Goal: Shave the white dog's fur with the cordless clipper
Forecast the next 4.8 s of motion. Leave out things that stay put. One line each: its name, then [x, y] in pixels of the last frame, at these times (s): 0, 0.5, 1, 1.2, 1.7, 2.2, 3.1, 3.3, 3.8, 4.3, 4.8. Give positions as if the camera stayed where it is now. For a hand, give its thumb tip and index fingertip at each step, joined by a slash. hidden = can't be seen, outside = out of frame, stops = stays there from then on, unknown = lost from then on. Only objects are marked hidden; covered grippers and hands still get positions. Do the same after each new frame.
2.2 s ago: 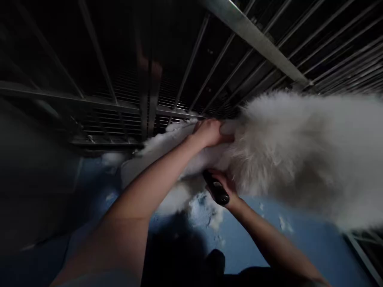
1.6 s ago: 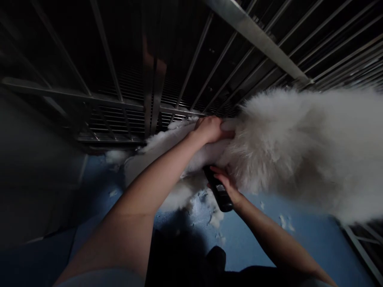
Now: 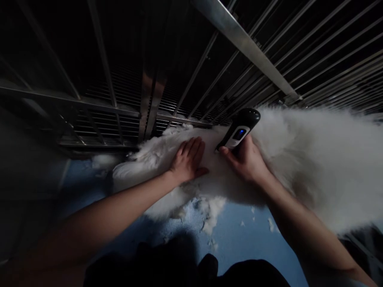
black and white cordless clipper: [238, 132] [243, 131] [246, 140] [248, 144] [283, 140] [240, 127] [237, 133] [229, 139] [239, 138] [231, 156] [245, 157]
left hand: [209, 169]/[203, 143] [207, 172]/[203, 145] [207, 172]/[202, 145] [207, 172]/[202, 145] [216, 139]/[220, 133] [211, 140]/[216, 134] [212, 138]/[216, 135] stops

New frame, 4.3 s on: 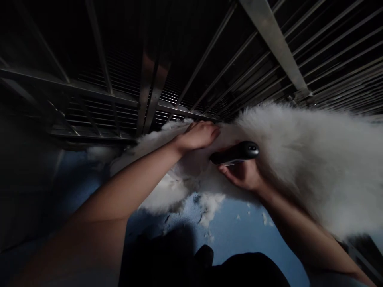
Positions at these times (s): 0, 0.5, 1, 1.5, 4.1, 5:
black and white cordless clipper: [235, 154] [251, 156] [237, 162] [235, 183] [162, 238] [142, 213]
right hand: [220, 162]/[224, 150] [222, 169]/[226, 153] [220, 172]/[222, 158] [219, 185]/[220, 169] [159, 229]/[159, 214] [144, 216]/[149, 204]

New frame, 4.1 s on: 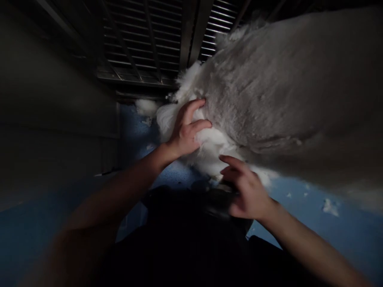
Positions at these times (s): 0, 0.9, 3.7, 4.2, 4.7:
black and white cordless clipper: [220, 204] [194, 171] hidden outside hidden
right hand: [216, 194]/[214, 177] [197, 174]/[200, 164] unknown

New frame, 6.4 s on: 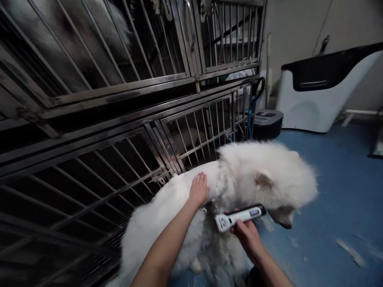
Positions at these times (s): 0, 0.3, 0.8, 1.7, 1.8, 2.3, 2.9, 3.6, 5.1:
black and white cordless clipper: [241, 217] [217, 163] [209, 167] [192, 180] [192, 180] [190, 188] [171, 238] [185, 199] [190, 214]
left hand: [208, 188]/[206, 176] [212, 200]/[209, 186] [218, 200]/[215, 185] [179, 213]/[169, 195] [178, 214]/[166, 197] [174, 227]/[159, 201] [161, 233]/[155, 207] [150, 231]/[151, 208] [149, 226]/[148, 208]
right hand: [236, 216]/[231, 216] [208, 167]/[212, 167] [203, 168]/[207, 169] [186, 186]/[188, 180] [184, 186]/[187, 180] [177, 200]/[182, 194] [167, 239]/[165, 226] [177, 213]/[180, 202] [181, 219]/[185, 211]

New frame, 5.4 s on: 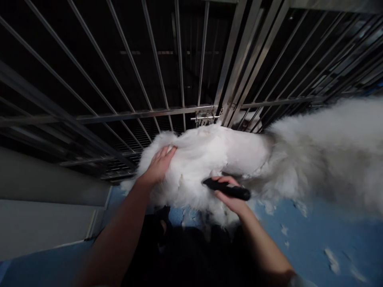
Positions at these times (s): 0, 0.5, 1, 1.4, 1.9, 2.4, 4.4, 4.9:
black and white cordless clipper: [226, 189] [238, 187] [235, 189] [244, 175] [244, 166] [222, 138] [222, 134] [236, 146]
right hand: [217, 187]/[220, 179] [223, 186]/[226, 178] [217, 187]/[222, 179] [225, 176]/[230, 171] [222, 173]/[230, 164] [202, 142]/[209, 144] [199, 140]/[205, 142] [212, 152]/[218, 147]

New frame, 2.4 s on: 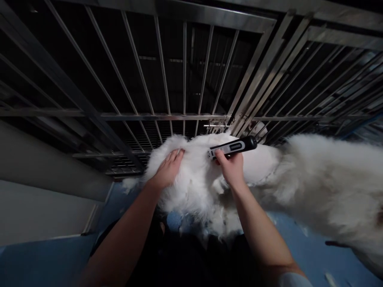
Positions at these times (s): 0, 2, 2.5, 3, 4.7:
black and white cordless clipper: [232, 148] [233, 145] [246, 157] [226, 174] [212, 192]
right hand: [213, 150]/[219, 153] [210, 148]/[215, 151] [222, 161]/[228, 157] [208, 175]/[212, 167] [200, 194]/[203, 186]

